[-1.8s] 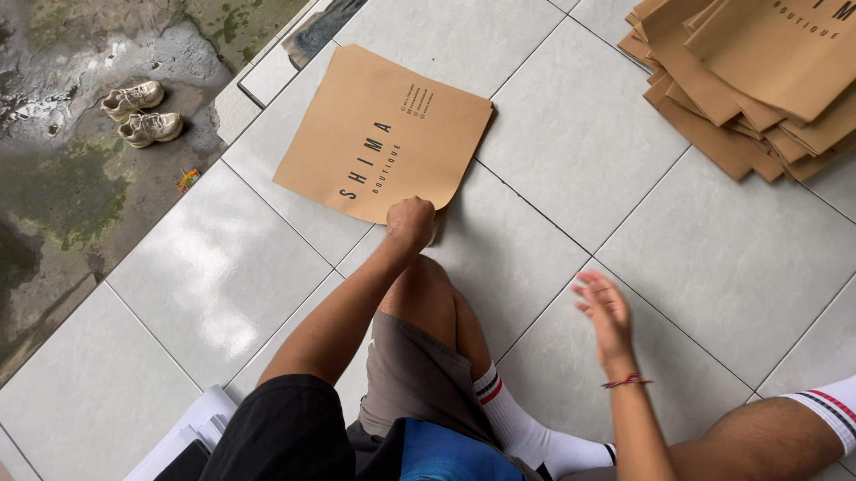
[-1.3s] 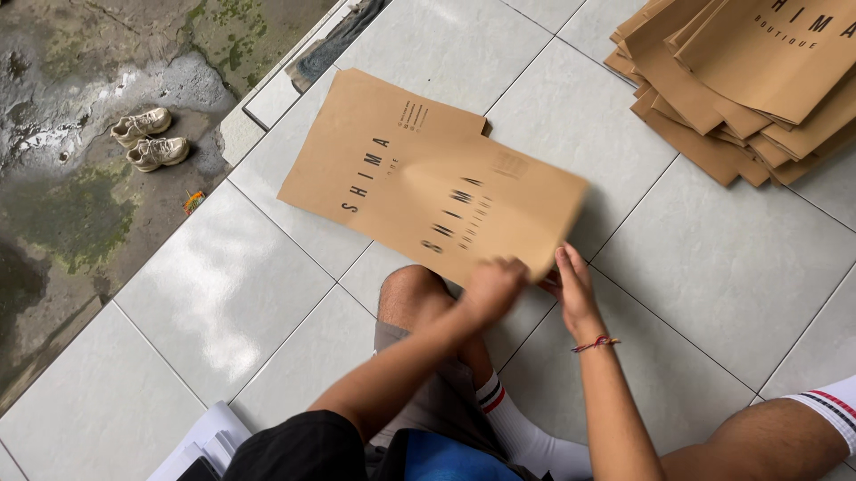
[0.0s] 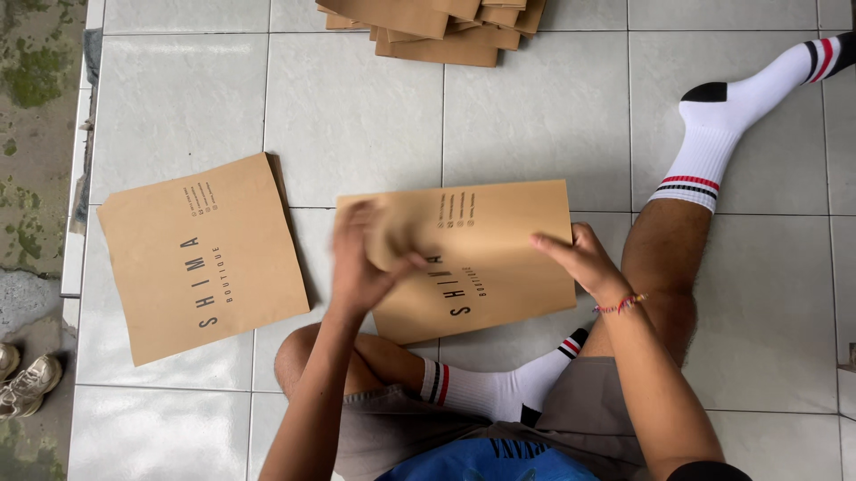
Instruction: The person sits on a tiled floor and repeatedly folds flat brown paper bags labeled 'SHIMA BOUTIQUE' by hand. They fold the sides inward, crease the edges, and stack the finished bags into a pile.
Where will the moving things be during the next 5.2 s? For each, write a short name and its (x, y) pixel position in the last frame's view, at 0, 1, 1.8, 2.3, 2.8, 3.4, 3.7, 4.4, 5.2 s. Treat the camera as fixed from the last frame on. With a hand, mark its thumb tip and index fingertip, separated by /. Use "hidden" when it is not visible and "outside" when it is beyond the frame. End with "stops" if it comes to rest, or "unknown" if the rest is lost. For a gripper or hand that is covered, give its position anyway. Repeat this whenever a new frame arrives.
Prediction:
brown SHIMA paper bag: (461, 257) (448, 281) (447, 173) (470, 231) (446, 216) (445, 213) (445, 211) (445, 205) (498, 215)
left hand: (426, 264)/(381, 220) (469, 280)/(450, 280) (500, 269)/(510, 279) (379, 252)/(370, 255) (433, 266)/(365, 225) (433, 261)/(368, 221) (432, 291)/(396, 247) (428, 273)/(360, 239) (410, 186)/(400, 152)
right hand: (530, 240)/(536, 248) (522, 263)/(522, 267) (518, 298)/(493, 284) (430, 268)/(424, 234) (516, 219)/(523, 186) (490, 330)/(472, 284) (449, 267)/(442, 238) (494, 330)/(486, 272) (448, 276)/(447, 242)

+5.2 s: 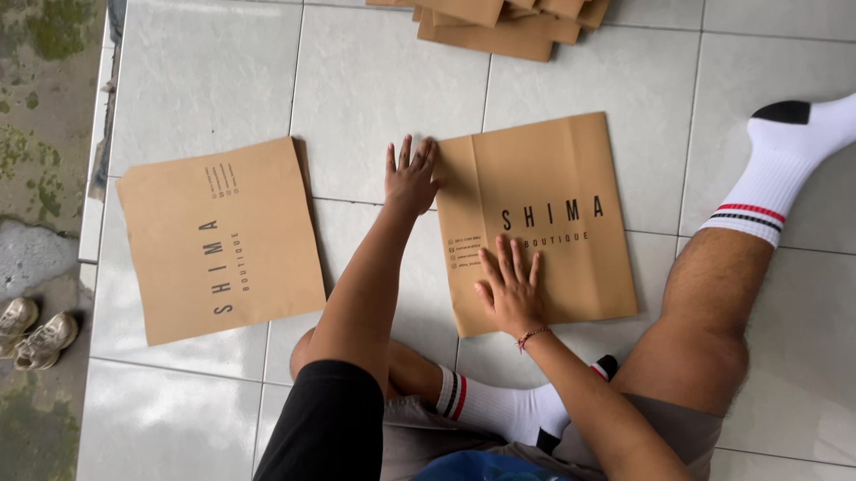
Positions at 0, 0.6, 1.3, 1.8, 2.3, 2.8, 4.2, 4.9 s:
brown SHIMA paper bag: (535, 224) (518, 236) (530, 255) (528, 245) (524, 246) (505, 239) (484, 117) outside
left hand: (443, 182)/(436, 144) (474, 311)/(456, 276) (471, 276)/(457, 257) (460, 277)/(456, 259) (456, 278)/(457, 263) (498, 288)/(468, 243) (357, 241)/(313, 224) (295, 283)/(298, 280)
right hand: (475, 284)/(479, 248) (545, 238)/(579, 210) (479, 230)/(479, 199) (466, 218)/(467, 186) (468, 323)/(467, 283) (528, 290)/(534, 261) (570, 206)/(573, 172) (440, 274)/(426, 252)

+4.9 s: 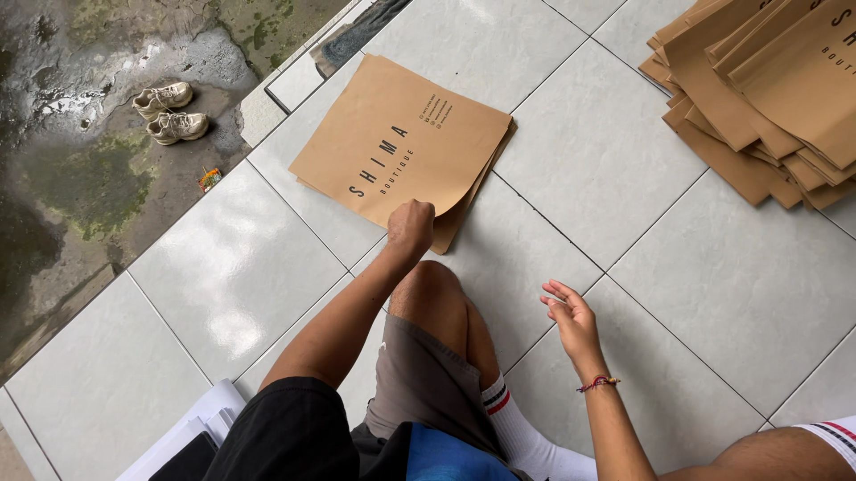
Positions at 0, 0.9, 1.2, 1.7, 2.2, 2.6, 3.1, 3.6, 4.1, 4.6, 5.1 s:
brown SHIMA paper bag: (401, 144) (587, 274) (588, 324) (608, 324) (613, 323) (631, 328) (654, 333) (676, 310) (631, 326) (592, 291) (592, 279)
left hand: (424, 227)/(426, 227) (582, 322)/(563, 309) (531, 255)/(515, 239) (549, 243)/(511, 218) (592, 312)/(602, 301) (599, 326)/(602, 316) (713, 375)/(706, 376) (724, 395)/(704, 374) (538, 282)/(533, 288) (568, 299)/(527, 243) (572, 297)/(536, 222)
right hand: (552, 303)/(551, 279) (635, 313)/(673, 302) (663, 356)/(673, 354) (687, 352)/(686, 350) (803, 405)/(850, 411) (725, 376)/(724, 375) (724, 381)/(724, 387) (734, 390)/(723, 393) (579, 313)/(603, 281) (564, 310)/(587, 281) (630, 347)/(683, 329)

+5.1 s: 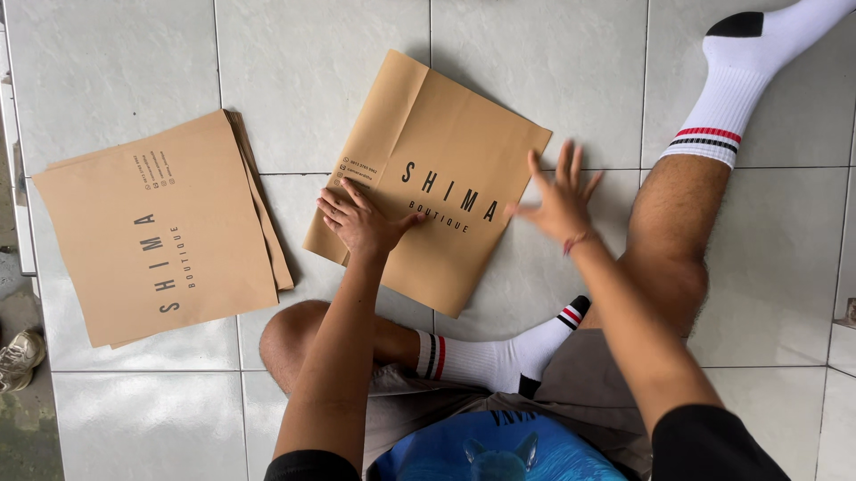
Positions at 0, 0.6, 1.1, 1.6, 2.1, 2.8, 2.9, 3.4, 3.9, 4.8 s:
brown SHIMA paper bag: (428, 184) (496, 175) (497, 175) (489, 179) (481, 197) (489, 195) (489, 191) (484, 190) (441, 185) (436, 192)
left hand: (426, 217)/(340, 182) (451, 310)/(444, 259) (398, 149)/(393, 107) (439, 307)/(433, 240) (438, 232)/(408, 214) (432, 240)/(422, 224) (432, 239)/(422, 224) (427, 236)/(424, 226) (443, 231)/(409, 201) (461, 251)/(418, 199)
right hand: (506, 208)/(532, 152) (457, 225)/(458, 190) (458, 229)/(459, 193) (478, 201)/(498, 174) (516, 234)/(547, 190) (432, 193)/(427, 159) (427, 177)/(422, 145) (447, 270)/(443, 226) (489, 233)/(487, 198) (464, 310)/(471, 250)

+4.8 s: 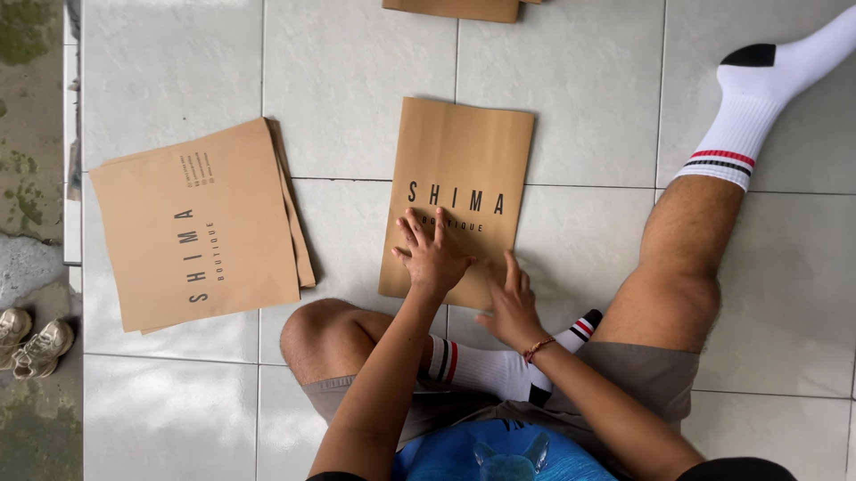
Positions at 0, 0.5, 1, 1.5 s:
brown SHIMA paper bag: (456, 203) (448, 114) outside outside
left hand: (477, 262)/(438, 210) (381, 223)/(355, 209) (276, 292)/(284, 278) (307, 256)/(315, 251)
right hand: (476, 321)/(486, 262) (515, 227)/(517, 191) (452, 223)/(446, 199) (394, 232)/(389, 214)

